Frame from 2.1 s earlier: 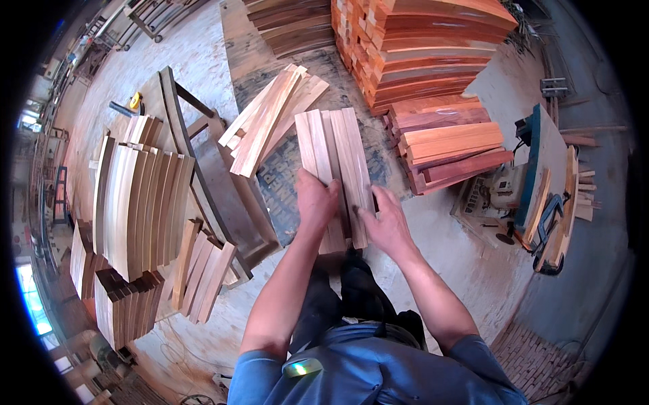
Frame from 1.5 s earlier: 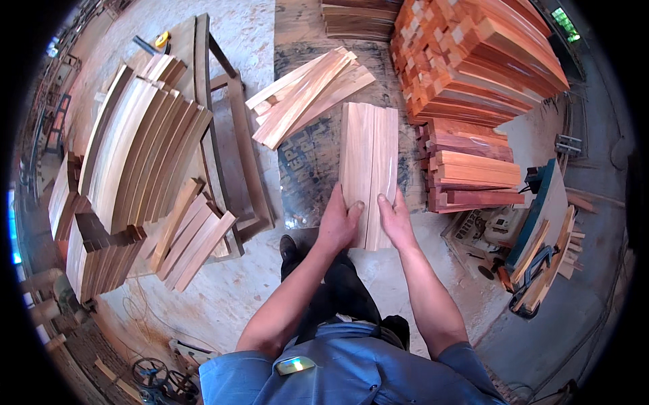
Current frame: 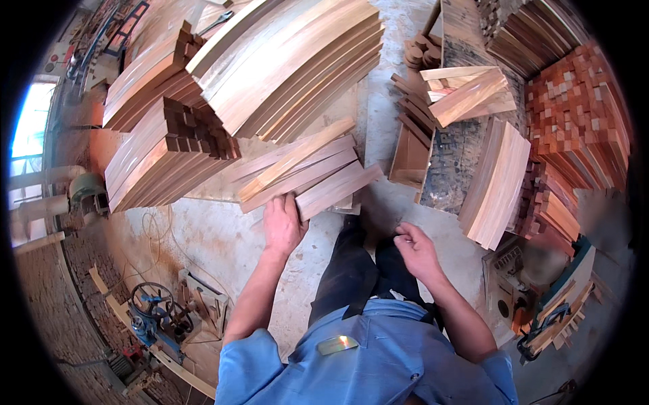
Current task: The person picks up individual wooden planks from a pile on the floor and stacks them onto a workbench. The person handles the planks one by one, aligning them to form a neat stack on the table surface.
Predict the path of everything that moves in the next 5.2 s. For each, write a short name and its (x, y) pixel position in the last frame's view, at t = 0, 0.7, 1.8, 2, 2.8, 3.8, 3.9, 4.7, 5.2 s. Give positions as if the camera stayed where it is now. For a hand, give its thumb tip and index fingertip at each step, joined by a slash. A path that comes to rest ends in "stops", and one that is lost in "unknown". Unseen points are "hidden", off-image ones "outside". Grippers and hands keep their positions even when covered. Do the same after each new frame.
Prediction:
pair of pinkish planks: (327, 185) (456, 187) (519, 192) (522, 188) (519, 194) stops
golden-tan plank: (296, 160) (296, 160) (296, 160) (304, 155) (445, 202) (514, 237) (514, 224) (522, 233) (525, 253)
pair of pinkish planks: (304, 170) (304, 170) (304, 170) (304, 170) (307, 168) (482, 172) (493, 170) (493, 177) (493, 177)
single pinkish plank: (266, 162) (266, 162) (266, 162) (266, 162) (266, 162) (266, 162) (266, 162) (266, 162) (290, 150)
left hand: (304, 218)/(291, 193) (427, 230)/(428, 198) (359, 210)/(354, 186) (294, 189)/(283, 165) (305, 201)/(289, 168) (477, 199)/(461, 173) (492, 196)/(475, 174) (404, 181)/(396, 158) (263, 171)/(257, 155)
right hand: (397, 240)/(400, 225) (447, 203)/(439, 188) (510, 186)/(532, 183) (511, 186)/(534, 183) (429, 209)/(429, 205) (512, 231)/(507, 231) (512, 221)/(509, 219) (518, 232)/(516, 227) (531, 248)/(524, 244)

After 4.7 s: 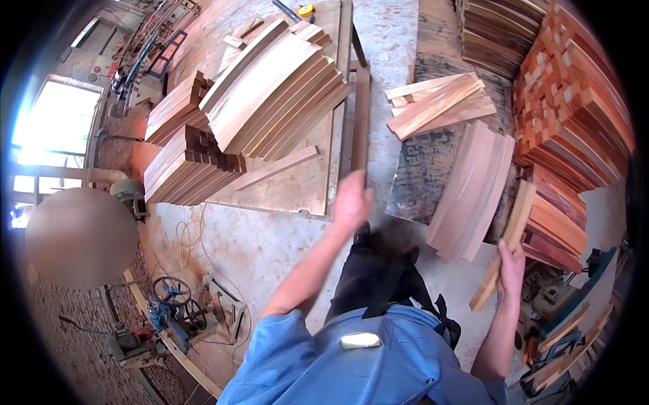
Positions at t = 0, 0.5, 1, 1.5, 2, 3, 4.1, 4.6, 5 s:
golden-tan plank: (507, 243) (499, 259) (473, 246) (494, 247) (507, 251) (517, 285) (470, 257) (456, 201) (455, 190)
single pinkish plank: (276, 168) (286, 169) (327, 178) (432, 177) (482, 189) (480, 194) hidden hidden hidden
light brown plank: (433, 104) (433, 104) (433, 104) (433, 104) (433, 104) (427, 103) (423, 100) (422, 95) (435, 129)
left hand: (369, 191)/(361, 171) (265, 186)/(261, 173) (308, 203)/(313, 206) (414, 211)/(416, 211) (466, 235)/(467, 204) (387, 132)/(380, 125) (386, 121)/(383, 118) (389, 111)/(388, 121) (377, 161)/(382, 175)
right hand: (501, 241)/(500, 237) (505, 256)/(500, 252) (481, 242)/(476, 235) (498, 242)/(493, 233) (508, 246)/(502, 239) (511, 288)/(511, 279) (461, 270)/(463, 261) (471, 199)/(455, 192) (478, 186)/(455, 174)

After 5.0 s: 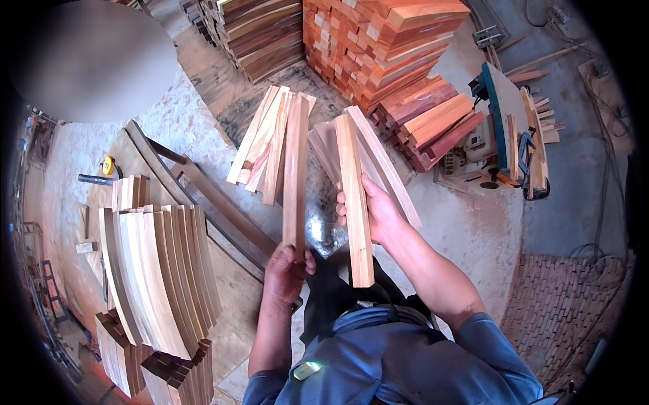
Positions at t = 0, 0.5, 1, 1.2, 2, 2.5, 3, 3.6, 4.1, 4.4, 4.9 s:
golden-tan plank: (355, 199) (340, 198) (342, 201) (349, 198) (346, 226) (257, 316) (257, 344) (224, 374) (218, 391) (195, 402) (116, 404)
light brown plank: (295, 177) (318, 199) (329, 198) (333, 193) (329, 221) (247, 302) (244, 342) (212, 375) (208, 384) outside (116, 401)
left hand: (284, 246)/(297, 248) (317, 269)/(319, 258) (346, 281)/(333, 263) (356, 284)/(340, 268) (361, 300)/(321, 282) (285, 359)/(241, 341) (279, 386)/(242, 373) (249, 401)/(215, 395) outside outside outside/(126, 400)
right hand: (364, 174)/(341, 187) (342, 175)/(329, 183) (352, 166)/(331, 169) (366, 162)/(332, 168) (361, 201)/(319, 220) (271, 327)/(245, 312) (270, 353)/(257, 341) (228, 386)/(219, 377) (228, 393)/(216, 389) (216, 398)/(205, 390) (119, 344)/(113, 320)

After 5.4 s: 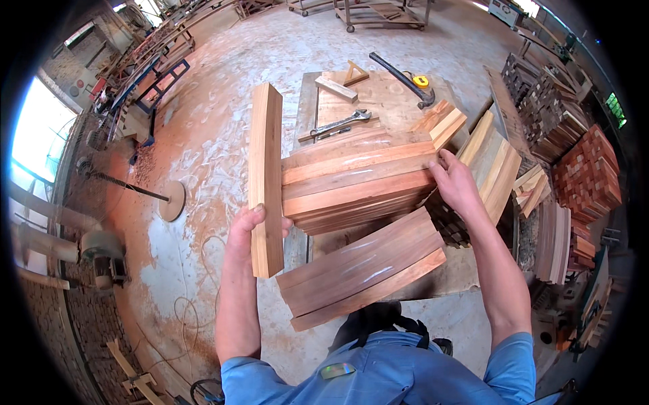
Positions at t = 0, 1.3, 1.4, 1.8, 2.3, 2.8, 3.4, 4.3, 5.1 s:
golden-tan plank: (261, 180) (282, 154) (291, 148) (369, 159) (373, 155) (361, 157) hidden hidden hidden
light brown plank: (274, 180) (290, 152) (303, 148) (366, 143) (370, 141) (360, 138) hidden hidden hidden
reddish-brown plank: (357, 191) (492, 260) (493, 264) (496, 284) (491, 297) (491, 303) (494, 305) (491, 304) (503, 288)
left hand: (260, 210)/(276, 201) (273, 213)/(270, 182) (278, 203)/(268, 168) (317, 178)/(315, 136) (323, 172)/(322, 137) (317, 140)/(317, 134) (340, 182)/(341, 160) (348, 195)/(345, 173) (419, 288)/(429, 258)
right hand: (433, 164)/(443, 151) (529, 218)/(512, 218) (528, 226)/(513, 227) (528, 252)/(515, 251) (524, 268)/(512, 268) (523, 277)/(511, 277) (526, 279)/(515, 279) (522, 281)/(511, 281) (530, 270)/(519, 269)

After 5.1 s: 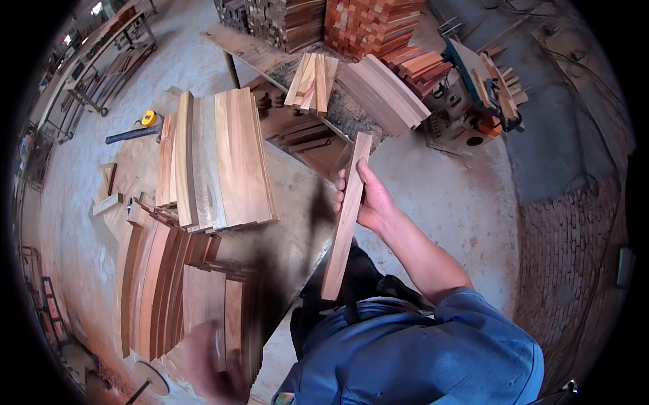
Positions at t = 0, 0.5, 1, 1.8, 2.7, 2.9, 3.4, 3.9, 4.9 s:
reddish-brown plank: (347, 215) (353, 141) (357, 112) (364, 131) (364, 135) (364, 135) (364, 135) (363, 136) (366, 129)
orange-tan plank: (320, 84) (320, 84) (320, 84) (320, 84) (338, 110) (341, 112) (354, 127) (349, 131) (345, 150)
left hand: (232, 343)/(211, 317) (361, 197)/(359, 193) (382, 140)/(371, 137) (344, 148)/(330, 140) (347, 147)/(350, 150) (350, 149)/(355, 150) (364, 161)/(366, 165) (361, 163)/(365, 167) (356, 184)/(347, 183)
right hand: (363, 161)/(348, 176) (353, 128)/(340, 141) (379, 132)/(365, 142) (376, 156)/(371, 153) (374, 157)/(371, 163) (373, 155)/(370, 160) (373, 154)/(370, 160) (372, 157)/(373, 159) (374, 148)/(379, 144)

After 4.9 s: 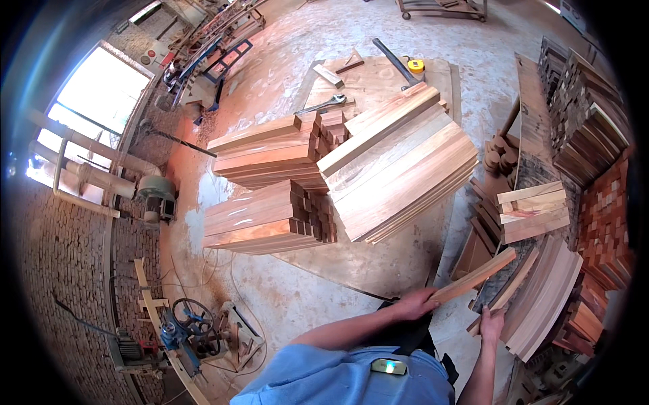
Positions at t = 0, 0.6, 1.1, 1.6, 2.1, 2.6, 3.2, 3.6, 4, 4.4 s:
reddish-brown plank: (506, 291) (505, 290) (506, 290) (511, 287) (519, 291) (527, 282) (527, 282) (527, 282) (527, 282) hidden
orange-tan plank: (469, 280) (401, 264) (408, 262) (408, 264) stops
pair of pale brown planks: (536, 224) (536, 224) (536, 224) (536, 224) (535, 224) (510, 253) (506, 269) (509, 273) (526, 264) (541, 269)
left hand: (437, 304)/(438, 294) (361, 284)/(360, 273) (373, 281)/(377, 263) (490, 237)/(487, 239) (497, 230)/(493, 234) (454, 272)/(452, 275) (469, 297)/(468, 297) (473, 309)/(473, 305) (475, 319)/(475, 309) (483, 337)/(485, 323)
right hand: (486, 308)/(494, 311) (481, 308)/(489, 316) (476, 307)/(483, 317) (469, 317)/(482, 319) (474, 325)/(487, 324) (479, 285)/(487, 284) (484, 279)/(484, 275) (491, 285)/(493, 283) (493, 289)/(511, 287) (504, 296)/(527, 299)

